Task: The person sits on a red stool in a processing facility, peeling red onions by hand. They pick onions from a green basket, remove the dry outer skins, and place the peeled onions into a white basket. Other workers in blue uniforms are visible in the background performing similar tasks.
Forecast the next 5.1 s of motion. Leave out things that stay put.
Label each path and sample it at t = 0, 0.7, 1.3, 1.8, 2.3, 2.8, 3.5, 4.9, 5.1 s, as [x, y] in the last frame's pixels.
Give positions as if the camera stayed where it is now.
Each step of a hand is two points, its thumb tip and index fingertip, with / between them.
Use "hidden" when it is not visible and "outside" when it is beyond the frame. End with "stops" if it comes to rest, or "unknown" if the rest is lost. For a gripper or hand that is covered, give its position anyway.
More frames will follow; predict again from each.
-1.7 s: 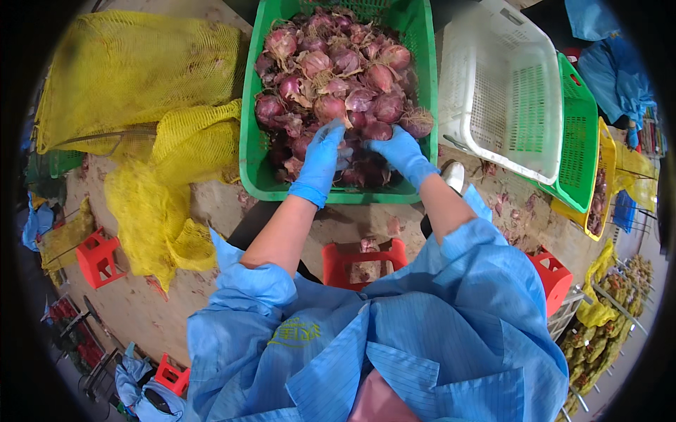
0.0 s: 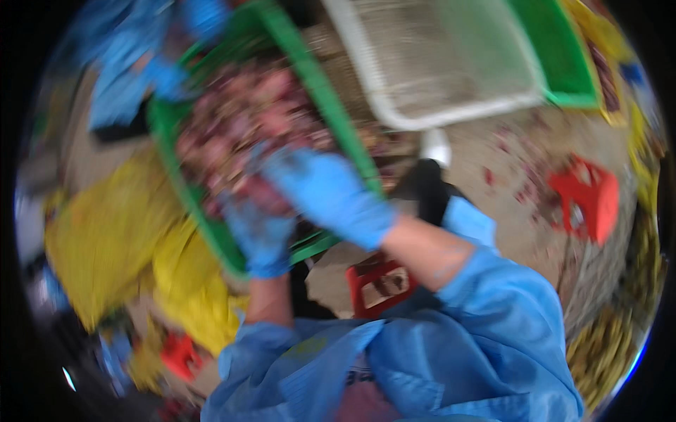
dark red onion: [265, 194] [260, 205] [295, 199] [288, 217] [231, 212] [80, 256] hidden hidden hidden
left hand: [239, 194]/[259, 167] [245, 204]/[239, 181] [266, 187]/[290, 166] [263, 197]/[285, 175] [216, 230]/[200, 211] [201, 221]/[205, 203] [191, 250]/[188, 238] [252, 182]/[257, 158] [236, 184]/[255, 157]
right hand: [286, 185]/[269, 160] [254, 187]/[251, 170] [278, 181]/[266, 157] [269, 194]/[259, 184] [228, 191]/[231, 187] [71, 262]/[73, 248] [115, 258]/[102, 250] [266, 151]/[273, 119] [255, 184]/[263, 133]

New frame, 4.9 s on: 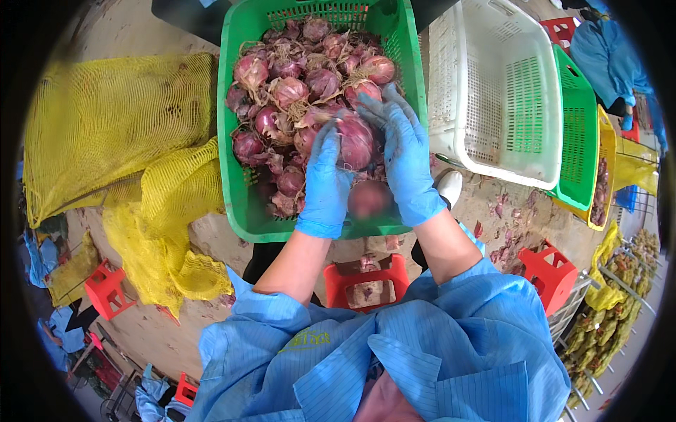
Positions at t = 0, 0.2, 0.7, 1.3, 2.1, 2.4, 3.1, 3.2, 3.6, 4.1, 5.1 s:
large purple-red onion: [353, 142] [362, 130] [360, 157] [351, 138] [357, 148] [382, 152] [375, 155] [370, 153] [374, 168] [384, 172] [381, 169]
left hand: [333, 135]/[336, 116] [320, 128]/[345, 114] [333, 135]/[361, 136] [308, 124]/[330, 95] [336, 132]/[358, 121] [387, 157]/[372, 124] [363, 139]/[366, 121] [353, 131]/[358, 118] [353, 134]/[361, 118] [374, 143]/[379, 124] [356, 146]/[377, 135]
right hand: [375, 115]/[379, 92] [347, 138]/[370, 98] [417, 102]/[389, 98] [370, 122]/[363, 112] [366, 130]/[354, 114] [409, 117]/[396, 115] [374, 123]/[377, 120] [373, 119]/[374, 112] [360, 158]/[352, 133] [381, 157]/[370, 136] [396, 124]/[377, 117]

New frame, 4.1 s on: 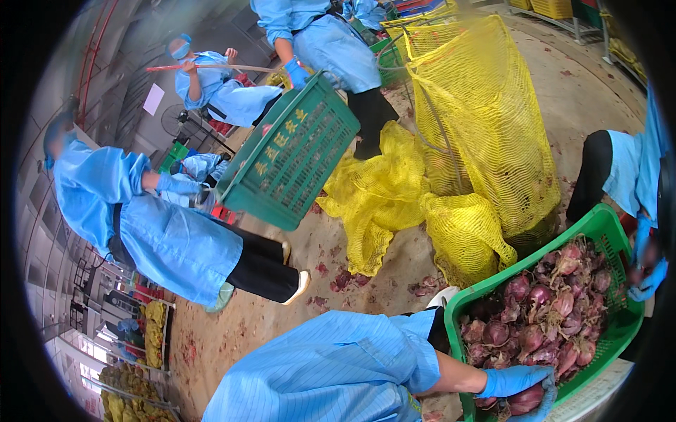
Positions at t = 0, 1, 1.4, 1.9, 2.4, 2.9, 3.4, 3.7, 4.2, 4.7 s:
large purple-red onion: [525, 398] [526, 395] [530, 357] [525, 363] [532, 373] [573, 296] [459, 31] hidden hidden hidden
pale pink onion with dry stem: hidden hidden hidden hidden hidden hidden hidden hidden [532, 314] [548, 327]
left hand: [545, 382]/[555, 377] [544, 372]/[549, 381] [537, 331]/[544, 343] [542, 335]/[545, 343] [537, 346]/[542, 355] [541, 303]/[556, 314] [538, 273]/[558, 287] [531, 268]/[550, 277] [522, 254]/[543, 261] [539, 292]/[546, 298]
right hand: [541, 392]/[551, 377] [560, 388]/[561, 374] [533, 364]/[547, 342] [524, 374]/[547, 349] [515, 372]/[551, 350] [577, 286]/[588, 267] [441, 13]/[446, 19] [502, 92]/[505, 89] [510, 385]/[521, 382] [533, 332]/[537, 334]

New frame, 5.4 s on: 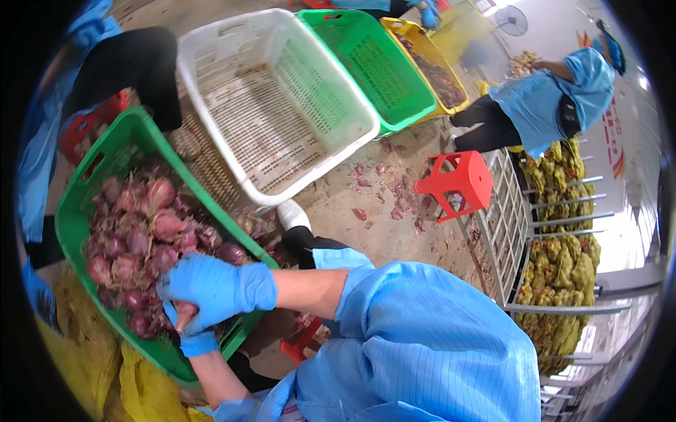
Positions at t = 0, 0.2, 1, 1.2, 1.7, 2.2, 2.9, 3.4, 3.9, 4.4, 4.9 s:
pale pink onion with dry stem: [185, 309] [190, 310] [187, 296] [184, 286] [183, 272] [182, 289] [173, 270] [139, 315] [149, 303] [148, 314] [150, 319]
left hand: [158, 280]/[174, 255] [171, 277]/[191, 254] [172, 294]/[182, 274] [162, 298]/[165, 283] [142, 299]/[128, 290] [158, 300]/[172, 278] [199, 296]/[203, 297] [163, 293]/[179, 262] [154, 291]/[170, 264] [154, 289]/[170, 263] [183, 280]/[198, 264]
right hand: [195, 331]/[167, 297] [194, 322]/[186, 303] [167, 285]/[165, 281] [166, 265]/[165, 265] [168, 256]/[170, 255] [159, 275]/[160, 266] [172, 233]/[164, 245] [168, 237]/[153, 255] [171, 249]/[160, 250] [173, 289]/[160, 265] [173, 253]/[164, 260]

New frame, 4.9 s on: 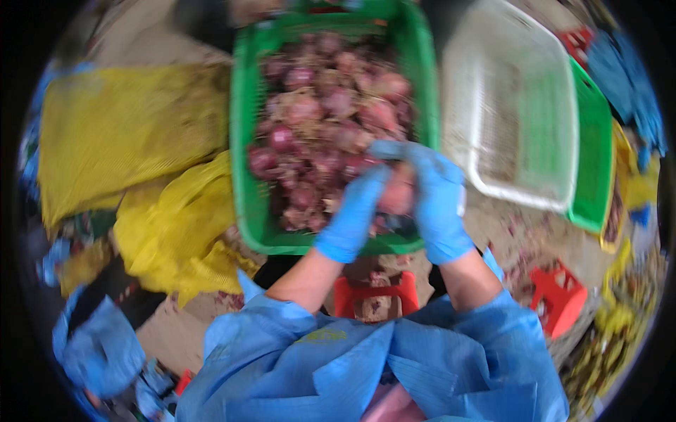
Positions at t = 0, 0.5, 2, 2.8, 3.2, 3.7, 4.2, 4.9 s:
pale pink onion with dry stem: [395, 190] [360, 179] hidden hidden hidden hidden hidden hidden
red onion with loose skin: hidden hidden hidden [347, 199] [349, 168] [367, 177] [327, 168] [345, 166]
left hand: [381, 173]/[397, 173] [335, 174]/[351, 171] [203, 177]/[214, 156] [257, 144]/[281, 127] [309, 146]/[332, 139] [355, 178]/[361, 163] [314, 156]/[332, 144] [323, 153]/[345, 137]
right hand: [413, 150]/[393, 145] [362, 154]/[354, 122] [149, 95]/[160, 87] [349, 216]/[356, 188] [338, 194]/[353, 136] [395, 142]/[390, 140] [412, 132]/[411, 117] [332, 169]/[327, 130]

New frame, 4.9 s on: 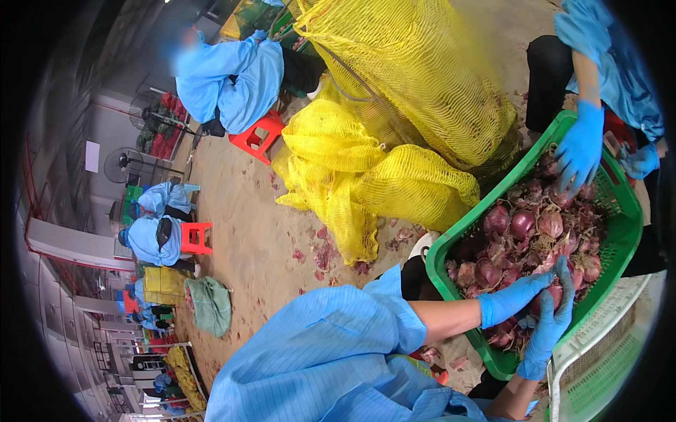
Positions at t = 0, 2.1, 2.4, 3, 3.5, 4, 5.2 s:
red onion with loose skin: [549, 294] [544, 301] [554, 286] [541, 279] [535, 307] [530, 269] [540, 282]
left hand: [551, 275]/[558, 274] [548, 291]/[554, 272] [552, 277]/[562, 262] [549, 263]/[557, 249] [552, 296]/[565, 274] [534, 240]/[549, 253] [536, 255]/[544, 266]
right hand: [548, 292]/[565, 266] [558, 295]/[567, 280] [585, 297]/[579, 274] [544, 289]/[561, 273] [556, 289]/[560, 277] [574, 289]/[593, 275] [558, 286]/[559, 266]

